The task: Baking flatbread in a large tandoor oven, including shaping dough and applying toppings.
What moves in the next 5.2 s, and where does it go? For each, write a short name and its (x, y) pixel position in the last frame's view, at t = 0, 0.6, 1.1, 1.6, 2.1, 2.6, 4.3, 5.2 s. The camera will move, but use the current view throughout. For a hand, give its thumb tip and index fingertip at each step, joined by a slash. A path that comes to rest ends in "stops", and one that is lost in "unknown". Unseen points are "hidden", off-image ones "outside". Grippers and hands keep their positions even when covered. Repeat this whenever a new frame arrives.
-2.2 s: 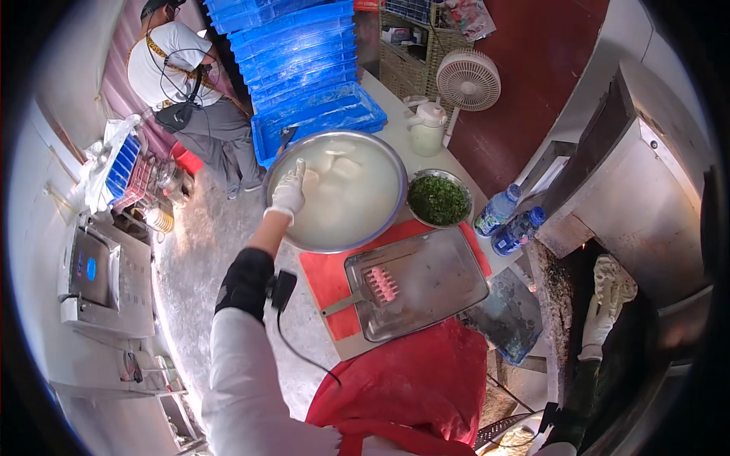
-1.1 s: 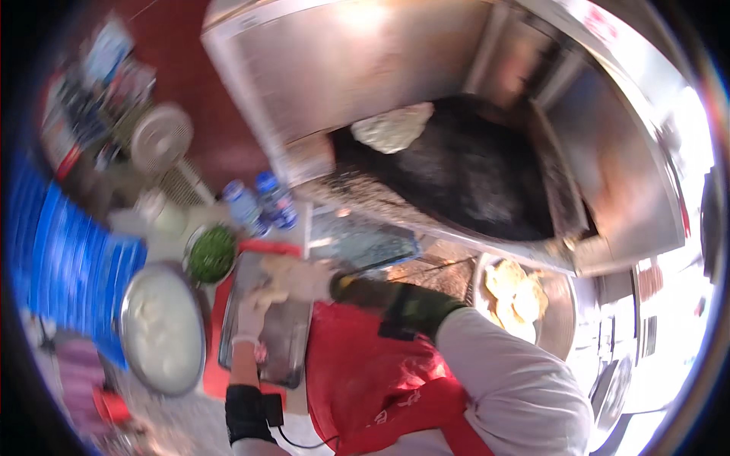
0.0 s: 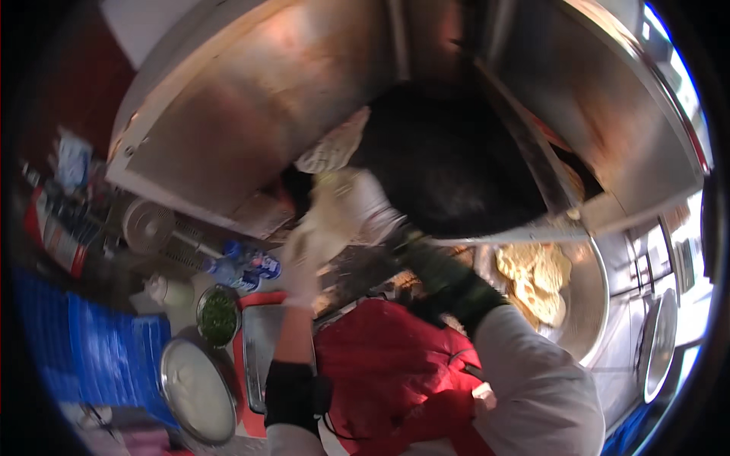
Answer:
piece of flatbread dough: (328, 217) (392, 136) (402, 140) (393, 140) (380, 153) (374, 158) (362, 156) (343, 159)
left hand: (328, 241)/(321, 226) (234, 312)/(228, 301) (215, 407)/(203, 399) (223, 413)/(211, 406) stops
right hand: (326, 195)/(324, 187) (368, 157)/(388, 122) (372, 172)/(395, 136) (350, 159)/(372, 119) (356, 215)/(373, 168) (356, 189)/(379, 146) (337, 232)/(345, 179) (360, 204)/(357, 181)

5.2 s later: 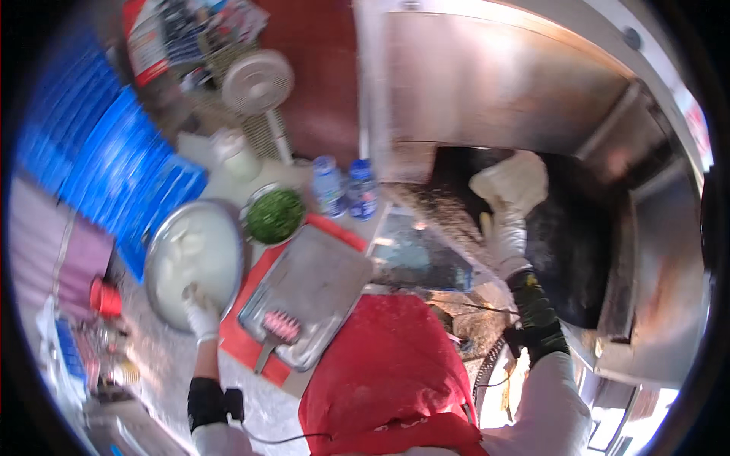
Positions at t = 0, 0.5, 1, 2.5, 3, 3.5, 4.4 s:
pink spiked dough roller: (281, 327) (281, 327) (281, 327) (281, 327) (281, 327) (281, 327) (494, 157)
piece of flatbread dough: (511, 181) (498, 186) (498, 186) (499, 177) (478, 168) (484, 168) (502, 169)
left hand: (205, 303)/(194, 287) (215, 302)/(198, 286) (211, 297)/(204, 285) (237, 334)/(232, 314) (220, 364)/(211, 352) (254, 353)/(246, 334) (471, 179)/(487, 153)
right hand: (484, 221)/(495, 203) (301, 228)/(302, 225) (283, 210)/(284, 213) (528, 173)/(530, 165) (515, 159)/(514, 161) (495, 159)/(495, 154) (512, 196)/(511, 192)

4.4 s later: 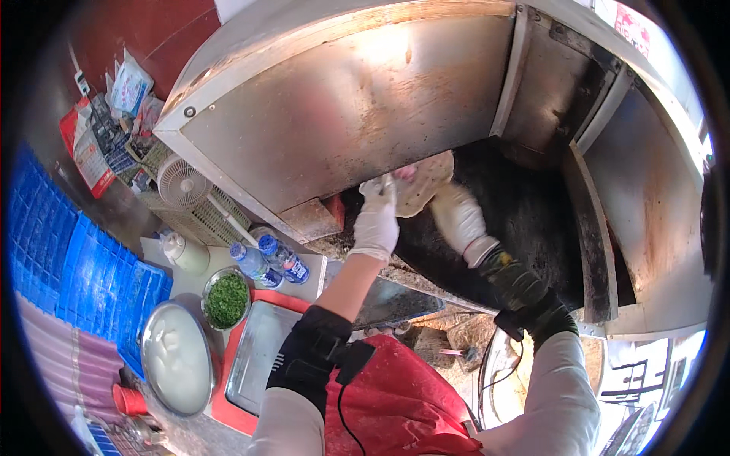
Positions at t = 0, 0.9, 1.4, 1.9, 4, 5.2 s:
pink spiked dough roller: (401, 173) (263, 389) stops
piece of flatbread dough: (413, 184) (400, 176) stops
piece of flatbread dough: hidden (166, 341) (177, 333) (169, 357) (460, 200) (466, 197)
left hand: (381, 208)/(387, 175) (212, 394)/(196, 377) (192, 338)/(187, 333) (174, 360)/(176, 353) (423, 237)/(424, 221) (197, 379)/(181, 367)
right hand: (436, 206)/(435, 202) (407, 233)/(405, 199) (382, 305)/(375, 268) (357, 316)/(333, 289) (464, 198)/(480, 170) (423, 233)/(450, 192)

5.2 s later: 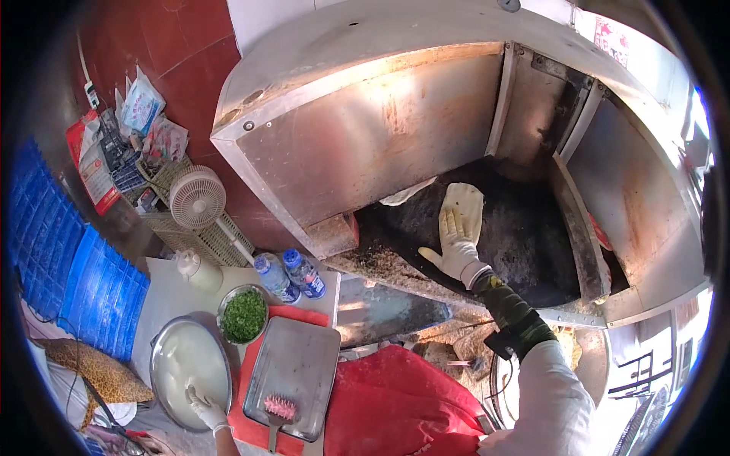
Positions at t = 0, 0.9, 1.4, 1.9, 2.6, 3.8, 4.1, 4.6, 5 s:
piece of flatbread dough: (462, 212) (434, 215) (450, 217) (448, 217) (436, 219) (422, 217) stops
right hand: (426, 248)/(447, 209) (378, 288)/(379, 253) (421, 238)/(450, 203) (387, 253)/(416, 214) (430, 207)/(453, 182) (390, 270)/(389, 251) (257, 332)/(256, 329) (252, 315)/(250, 315) (372, 262)/(365, 261)

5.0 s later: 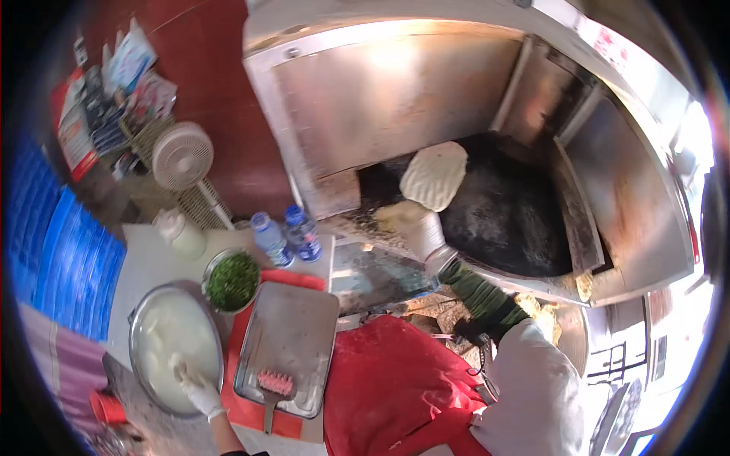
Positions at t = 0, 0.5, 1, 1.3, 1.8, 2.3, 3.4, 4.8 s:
pink spiked dough roller: (275, 384) (275, 384) (275, 384) (275, 383) (359, 249) (423, 195) (264, 380) (264, 380)
piece of flatbread dough: (433, 176) (426, 179) (416, 174) (421, 177) (433, 171) (425, 173) (428, 164) (414, 155)
left hand: (198, 378)/(181, 366) (190, 383)/(177, 372) (255, 425)/(241, 411) (267, 424)/(253, 411) (341, 310)/(338, 280) (399, 248)/(411, 217) (210, 393)/(192, 370) (410, 297)/(413, 279)
right hand: (387, 220)/(380, 219) (418, 183)/(418, 180) (405, 169)/(408, 168) (426, 157)/(431, 161) (416, 219)/(419, 189) (445, 162)/(441, 153) (437, 179)/(437, 160) (454, 293)/(452, 266)

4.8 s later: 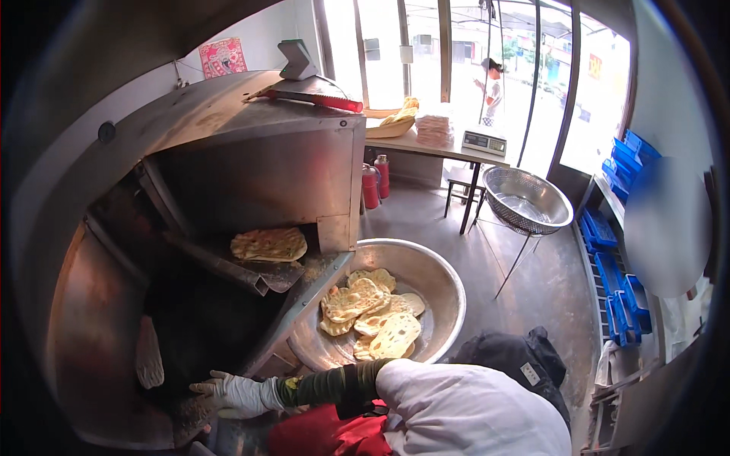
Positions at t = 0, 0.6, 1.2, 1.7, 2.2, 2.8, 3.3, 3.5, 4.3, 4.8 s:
piece of flatbread dough: hidden hidden hidden hidden hidden hidden outside outside outside (171, 338)
left hand: (233, 440)/(221, 428) (234, 433)/(222, 422) (234, 442)/(222, 431) (234, 447)/(222, 437) (235, 455)/(222, 445) unknown
right hand: (228, 418)/(206, 409) (225, 409)/(204, 393) (228, 422)/(206, 407) (231, 431)/(215, 423) (239, 435)/(221, 425) (239, 442)/(218, 438) outside outside outside (177, 349)/(163, 324)

